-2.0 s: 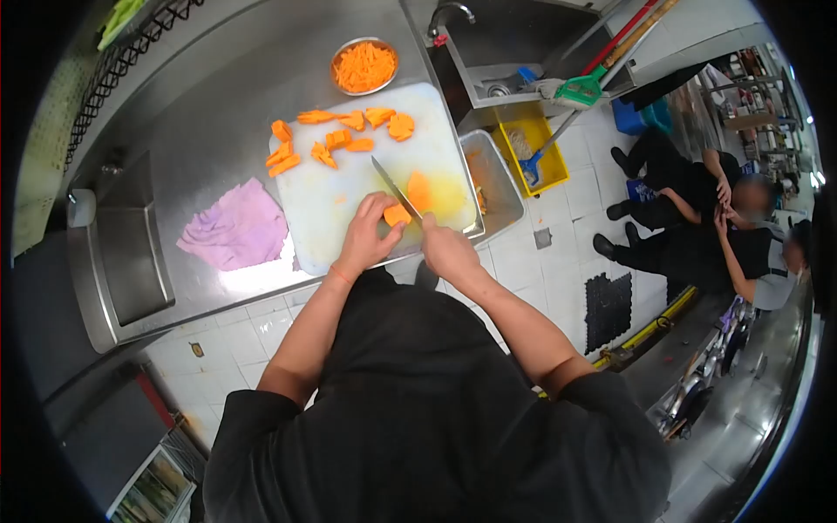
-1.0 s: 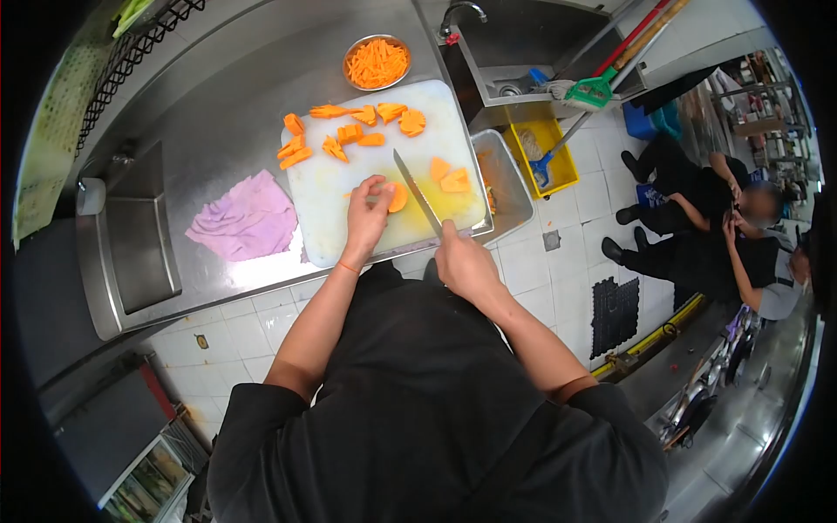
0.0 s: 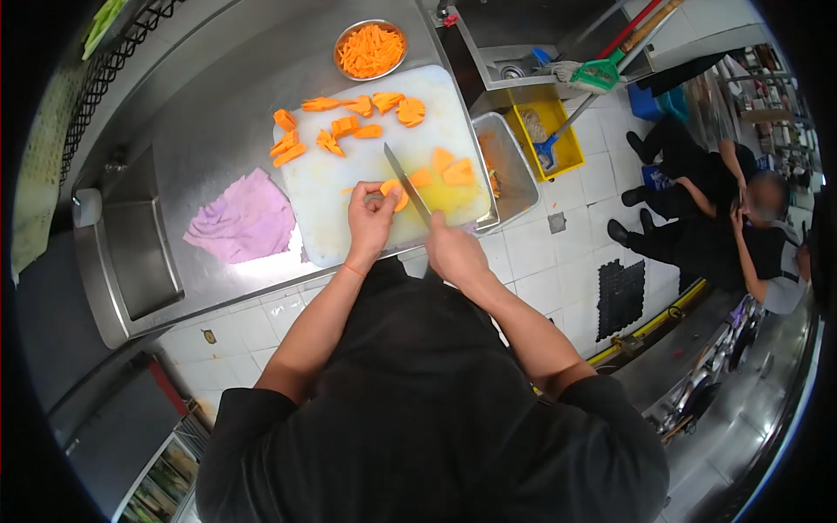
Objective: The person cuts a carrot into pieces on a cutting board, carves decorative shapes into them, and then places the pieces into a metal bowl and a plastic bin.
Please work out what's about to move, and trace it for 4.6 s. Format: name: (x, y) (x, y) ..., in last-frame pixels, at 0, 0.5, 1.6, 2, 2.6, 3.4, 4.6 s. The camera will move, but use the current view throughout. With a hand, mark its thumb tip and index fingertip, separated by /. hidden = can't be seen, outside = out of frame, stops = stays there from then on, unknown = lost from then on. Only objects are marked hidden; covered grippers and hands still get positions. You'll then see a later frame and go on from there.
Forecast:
steel cleaver: (415, 196) (422, 211) (437, 205) (430, 210) (429, 214) (423, 201) (480, 188)
thick carrot chunk: (394, 194) (394, 195) (400, 201) (402, 201) (402, 201) (402, 203) (371, 201)
bunch of thin-cut carrot: (452, 169) (452, 169) (452, 169) (452, 169) (452, 169) (452, 169) (446, 195)
left hand: (399, 190)/(389, 191) (397, 188)/(387, 190) (391, 213)/(391, 183) (409, 217)/(395, 186) (409, 215)/(396, 188) (409, 215)/(399, 188) (449, 199)/(443, 166)
right hand: (434, 239)/(441, 231) (453, 268)/(455, 248) (461, 245)/(463, 234) (459, 253)/(457, 239) (459, 259)/(463, 247) (449, 240)/(452, 229) (495, 237)/(501, 230)

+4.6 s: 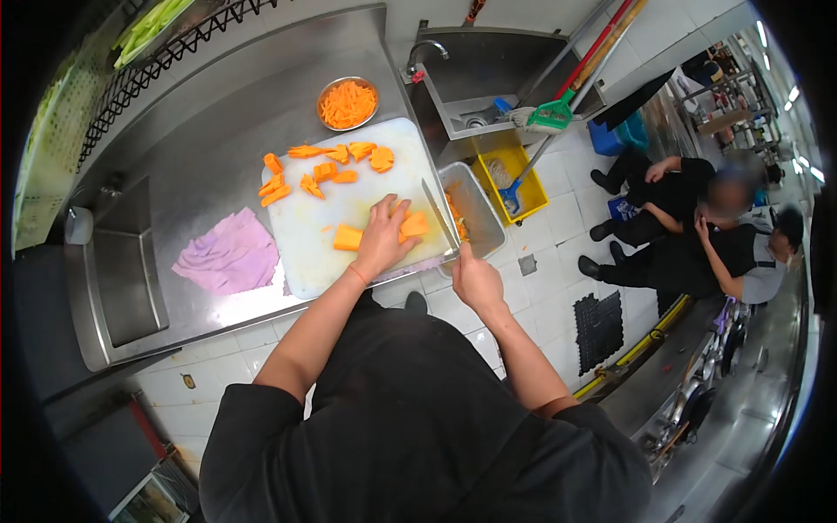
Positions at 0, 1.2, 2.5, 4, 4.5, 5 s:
steel cleaver: (443, 222) (440, 215) (403, 207) (398, 209) stops
left hand: (416, 233)/(410, 204) (402, 229)/(401, 210) (406, 239)/(413, 227) (402, 242)/(409, 233) unknown
right hand: (458, 265)/(464, 258) (463, 244)/(469, 238) (442, 232)/(439, 224) (433, 234)/(432, 228) stops

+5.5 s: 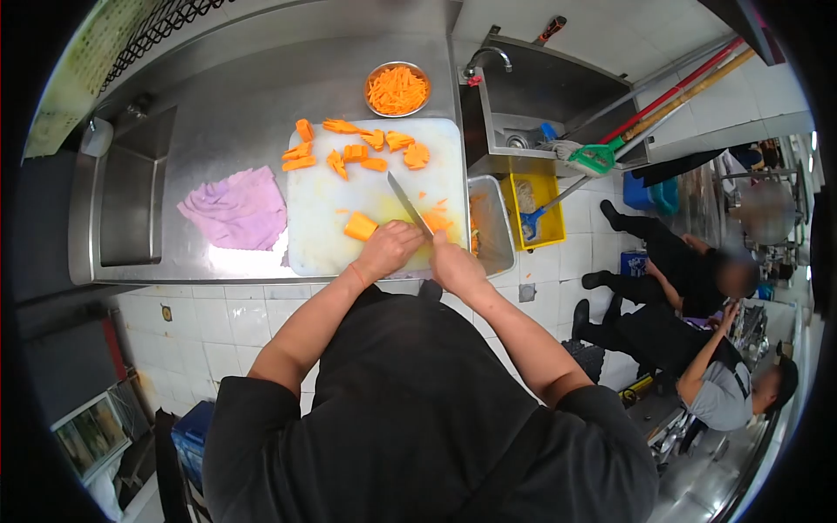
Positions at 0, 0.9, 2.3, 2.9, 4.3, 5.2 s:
left hand: (415, 243)/(422, 238) (394, 240)/(398, 232) (390, 243)/(394, 234) (407, 246)/(418, 226) (408, 255)/(414, 245) (401, 246)/(414, 236)

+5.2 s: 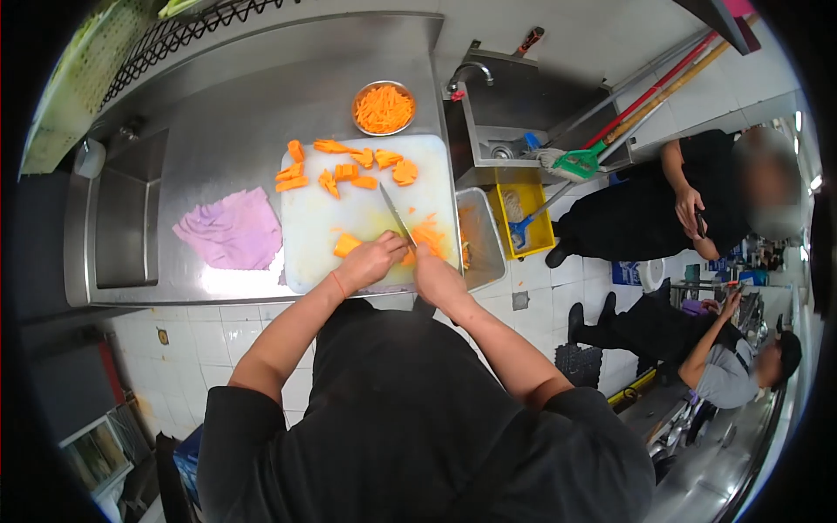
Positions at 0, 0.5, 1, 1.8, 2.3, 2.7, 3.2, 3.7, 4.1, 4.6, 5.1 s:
steel cleaver: (403, 225) (402, 232) (406, 227) (405, 233) (400, 229) (406, 232) (436, 224) (446, 211) (475, 230) (458, 267) (429, 214)
bunch of thin-cut carrot: (426, 238) (426, 238) (426, 238) (426, 238) (426, 238) (426, 238) (426, 238) (426, 238) (431, 242) (434, 239) (416, 176)
left hand: (395, 260)/(406, 249) (398, 264)/(408, 257) (398, 263)/(406, 257) (391, 263)/(399, 255) (390, 261)/(399, 255) (393, 260)/(399, 254) (406, 218)/(411, 214) (402, 224)/(403, 221) (444, 257)/(419, 213) (457, 235)/(427, 208) (426, 143)/(418, 129)
right hand: (427, 264)/(427, 254) (412, 263)/(411, 263) (414, 264)/(413, 257) (421, 268)/(422, 259) (414, 262)/(419, 255) (418, 260)/(424, 253) (440, 244)/(437, 250) (451, 228)/(451, 234) (479, 243)/(480, 251) (456, 274)/(459, 279) (427, 215)/(433, 221)

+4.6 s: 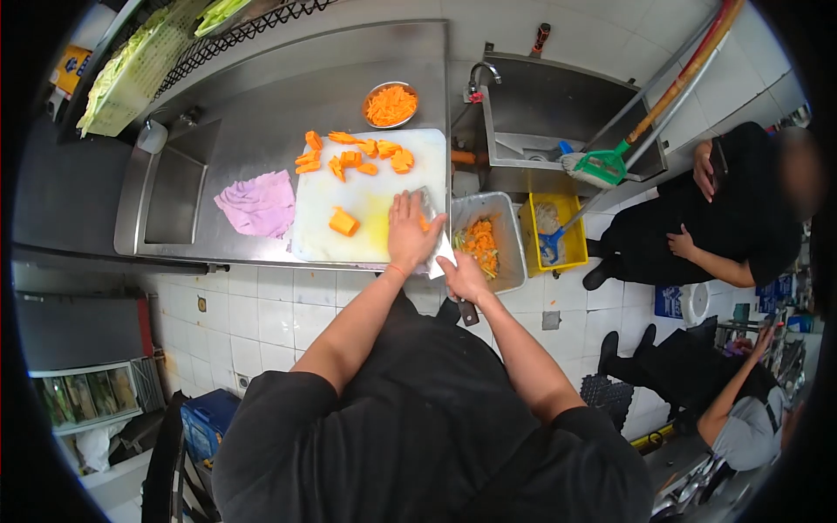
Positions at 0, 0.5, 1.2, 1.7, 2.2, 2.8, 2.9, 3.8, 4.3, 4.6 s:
steel cleaver: (442, 252) (412, 196) (428, 225) (421, 245) (437, 250) (393, 248) (388, 251) (448, 243) (432, 255) (428, 262)
thick carrot chunk: (344, 222) (344, 222) (344, 222) (344, 222) (364, 233) (374, 237) stops
bunch of thin-cut carrot: (424, 224) (404, 161) (407, 101) hidden hidden hidden hidden hidden hidden hidden
left hand: (443, 220)/(416, 192) (406, 128)/(404, 118) (416, 97)/(409, 79) (351, 194)/(350, 182) (372, 246)/(358, 221) (373, 247)/(375, 227) (372, 247)/(376, 228) (377, 250)/(377, 223) (362, 220)/(365, 210) (376, 257)/(379, 219)
right hand: (437, 257)/(444, 265) (407, 195)/(418, 203) (419, 254)/(426, 264) (427, 278)/(436, 282) (434, 270)/(442, 271) (405, 291)/(413, 281) (399, 298)/(405, 287) (443, 269)/(453, 268) (433, 281)/(442, 282) (429, 285)/(436, 286)

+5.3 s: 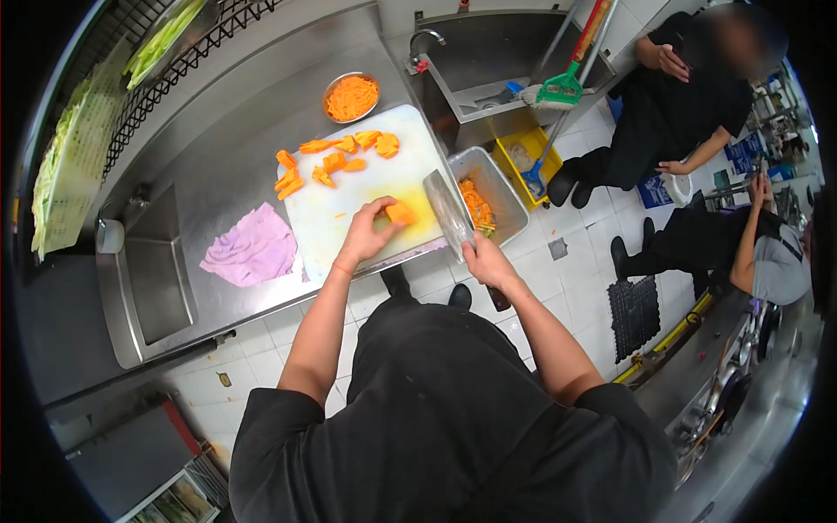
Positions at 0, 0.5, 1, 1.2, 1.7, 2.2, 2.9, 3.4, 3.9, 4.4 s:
thick carrot chunk: (400, 214) (391, 204) (393, 211) (391, 208) (389, 218) (397, 229) (386, 226) (389, 221) (388, 212) (387, 215)
left hand: (401, 225)/(395, 204) (391, 211)/(382, 191) (390, 208)/(392, 197) (392, 208)/(386, 198) (386, 216)/(380, 211) (403, 241)/(394, 217) (395, 244)/(386, 232) (374, 231)/(395, 224) (383, 227)/(385, 197) (388, 222)/(384, 203)
right hand: (464, 245)/(469, 245) (463, 246)/(468, 245) (463, 245)/(469, 241) (463, 246)/(469, 242) (464, 248)/(470, 244) (463, 249)/(470, 244) (464, 250)/(471, 246) (464, 250)/(471, 245) (449, 251)/(459, 248) (446, 249)/(457, 248)

